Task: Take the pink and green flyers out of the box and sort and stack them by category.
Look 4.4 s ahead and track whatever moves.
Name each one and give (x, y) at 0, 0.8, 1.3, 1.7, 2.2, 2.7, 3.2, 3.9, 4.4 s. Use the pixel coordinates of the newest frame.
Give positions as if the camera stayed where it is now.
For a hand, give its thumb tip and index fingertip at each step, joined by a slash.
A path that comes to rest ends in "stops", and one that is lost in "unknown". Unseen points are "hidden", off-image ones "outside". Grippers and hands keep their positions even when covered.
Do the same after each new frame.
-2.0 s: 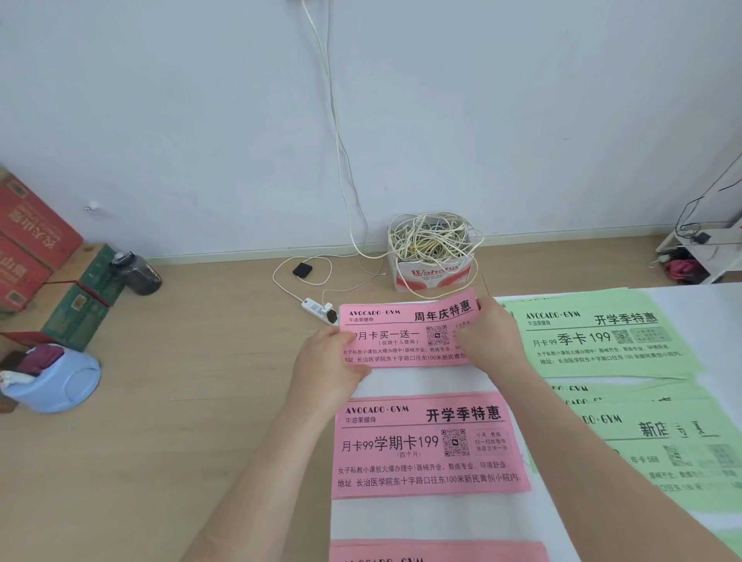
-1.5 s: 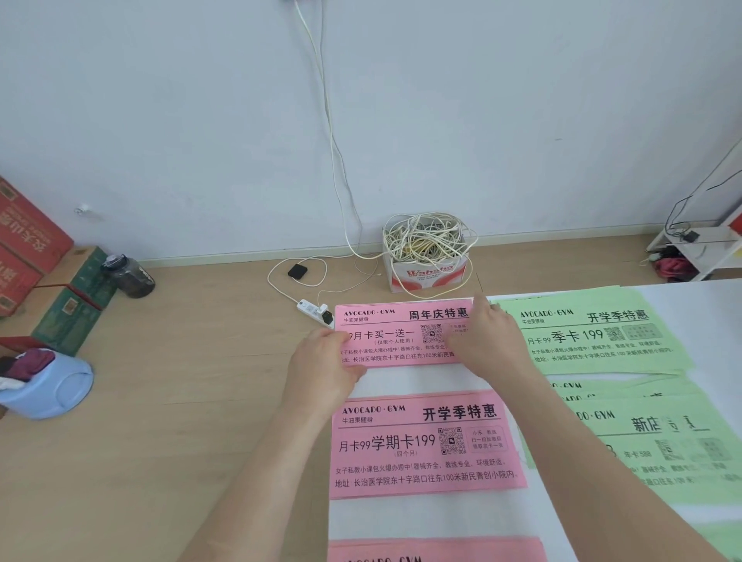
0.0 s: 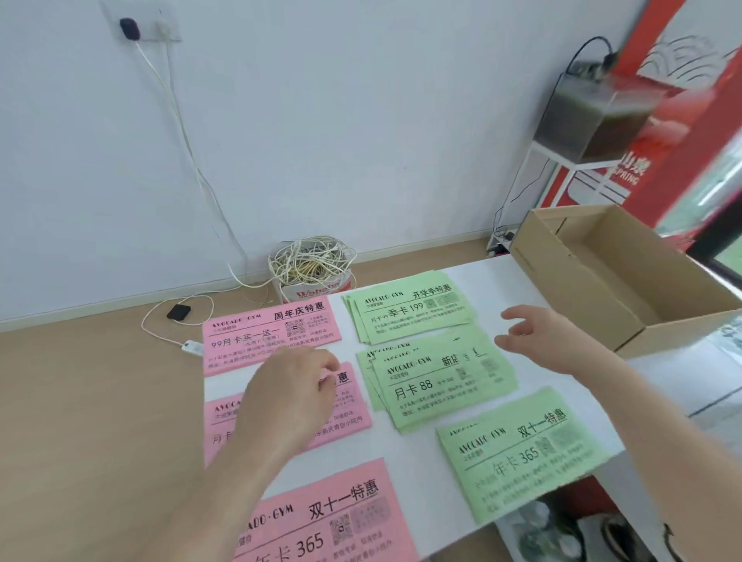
green 88 monthly-card flyer stack: (441, 375) (463, 379) (469, 364) (479, 337) (478, 348) (473, 351) (470, 351) (470, 346) (463, 350)
left hand: (333, 361)/(341, 349) (447, 384)/(406, 353) (467, 360)/(451, 330) (440, 356)/(434, 333) (431, 365)/(426, 333) (435, 367)/(435, 348) (441, 366)/(441, 352) (433, 370)/(433, 361) (419, 378)/(422, 357)
right hand: (494, 339)/(499, 318) (482, 371)/(494, 344) (479, 368)/(487, 315) (513, 324)/(520, 281) (519, 312)/(506, 308) (515, 308)/(509, 317) (516, 299)/(505, 324) (510, 338)/(510, 331) (505, 345)/(499, 337)

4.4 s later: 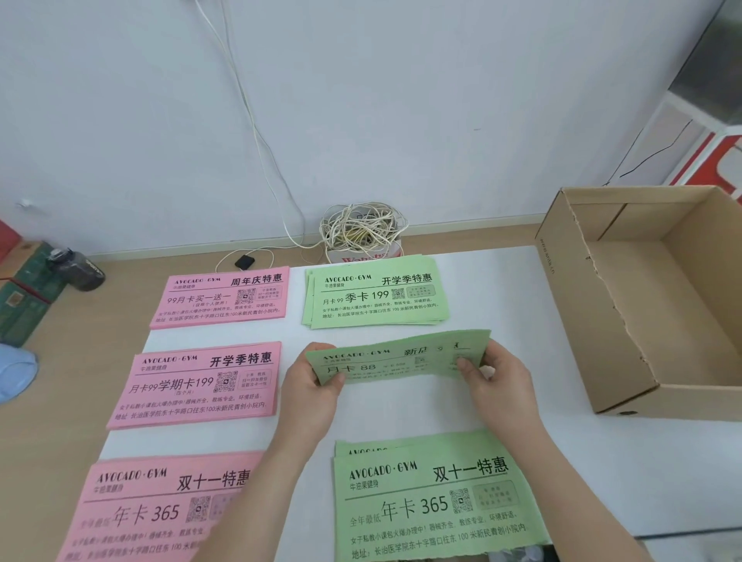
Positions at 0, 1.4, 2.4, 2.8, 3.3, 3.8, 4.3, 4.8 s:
green 365 annual-card flyer stack: (436, 496) (433, 490) (433, 522) (431, 462) (434, 470) (435, 455) (426, 462) (428, 458)
left hand: (339, 377)/(340, 355) outside/(418, 460) (370, 497)/(347, 437) (377, 492)/(372, 463) (387, 467)/(374, 463) (404, 490)/(368, 446) (378, 499)/(366, 472) (378, 497)/(368, 481)
right hand: (460, 361)/(454, 350) (495, 468)/(506, 415) (509, 522)/(501, 496) (506, 479)/(507, 463) (538, 444)/(500, 450) (524, 433)/(509, 461) (531, 424)/(521, 470) (487, 479)/(510, 461)

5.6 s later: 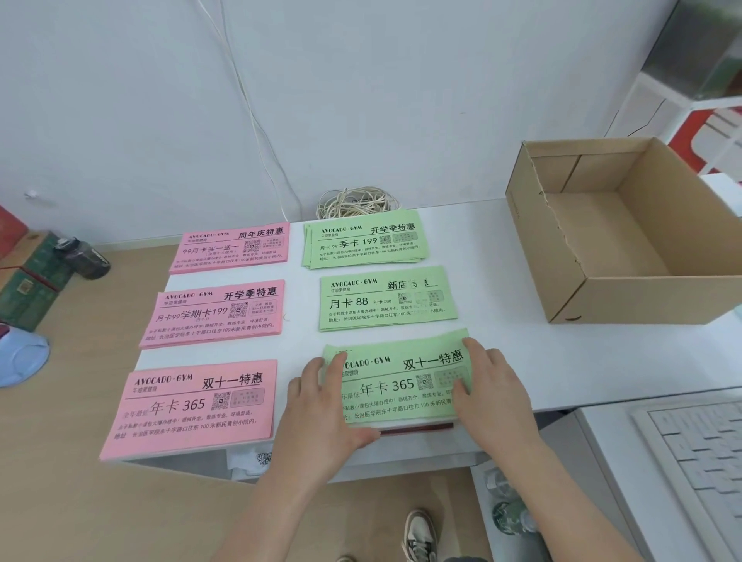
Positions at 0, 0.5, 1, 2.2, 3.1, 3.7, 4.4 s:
green 199 season-card flyer stack: (365, 240) (365, 240) (365, 240) (365, 240) (370, 224) (379, 193) (382, 198)
left hand: (385, 426)/(342, 344) (416, 424)/(420, 340) (416, 421)/(428, 346) (317, 297)/(316, 266) (351, 247)/(327, 231) (352, 223)/(328, 169) (347, 206)/(339, 178)
right hand: (460, 377)/(465, 334) (446, 383)/(463, 337) (455, 424)/(441, 349) (462, 286)/(472, 254) (406, 216)/(404, 200) (428, 191)/(419, 169) (422, 201)/(422, 184)

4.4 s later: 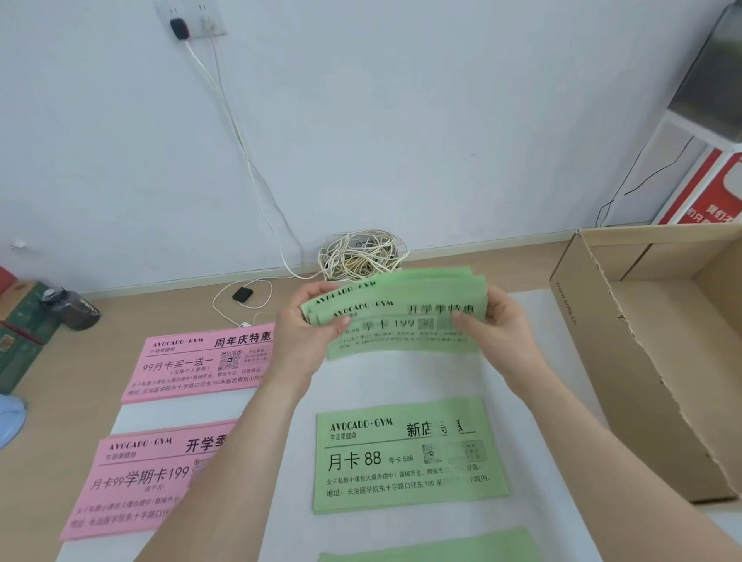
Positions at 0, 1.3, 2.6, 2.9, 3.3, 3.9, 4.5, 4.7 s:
green 199 season-card flyer stack: (399, 313) (392, 338) (387, 338) (387, 337) (385, 338) stops
left hand: (352, 322)/(341, 289) (352, 357)/(345, 332) (382, 372)/(381, 313) (381, 371)/(381, 315) (381, 372)/(379, 317) (384, 479)/(387, 380) (379, 506)/(386, 401) (387, 507)/(383, 397)
right hand: (452, 315)/(452, 294) (443, 285)/(444, 316) (437, 328)/(436, 307) (413, 341)/(421, 286) (412, 367)/(400, 307) (437, 487)/(397, 372) (450, 504)/(408, 398) (443, 502)/(418, 394)

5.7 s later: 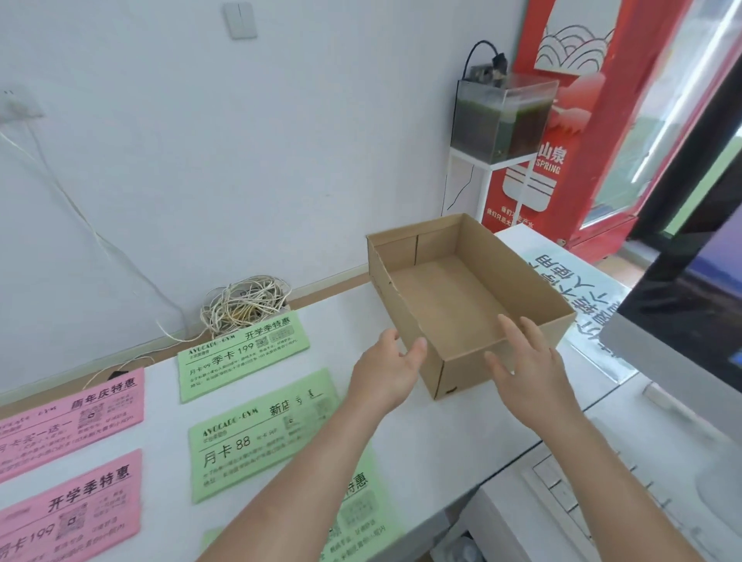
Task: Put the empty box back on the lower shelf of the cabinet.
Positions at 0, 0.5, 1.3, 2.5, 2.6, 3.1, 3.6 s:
open cardboard box: (460, 299) (433, 264) (453, 508) outside outside outside outside
left hand: (425, 336)/(400, 334) (379, 330)/(372, 325) outside outside outside outside outside
right hand: (488, 353)/(499, 319) (525, 312)/(567, 278) outside outside outside outside outside

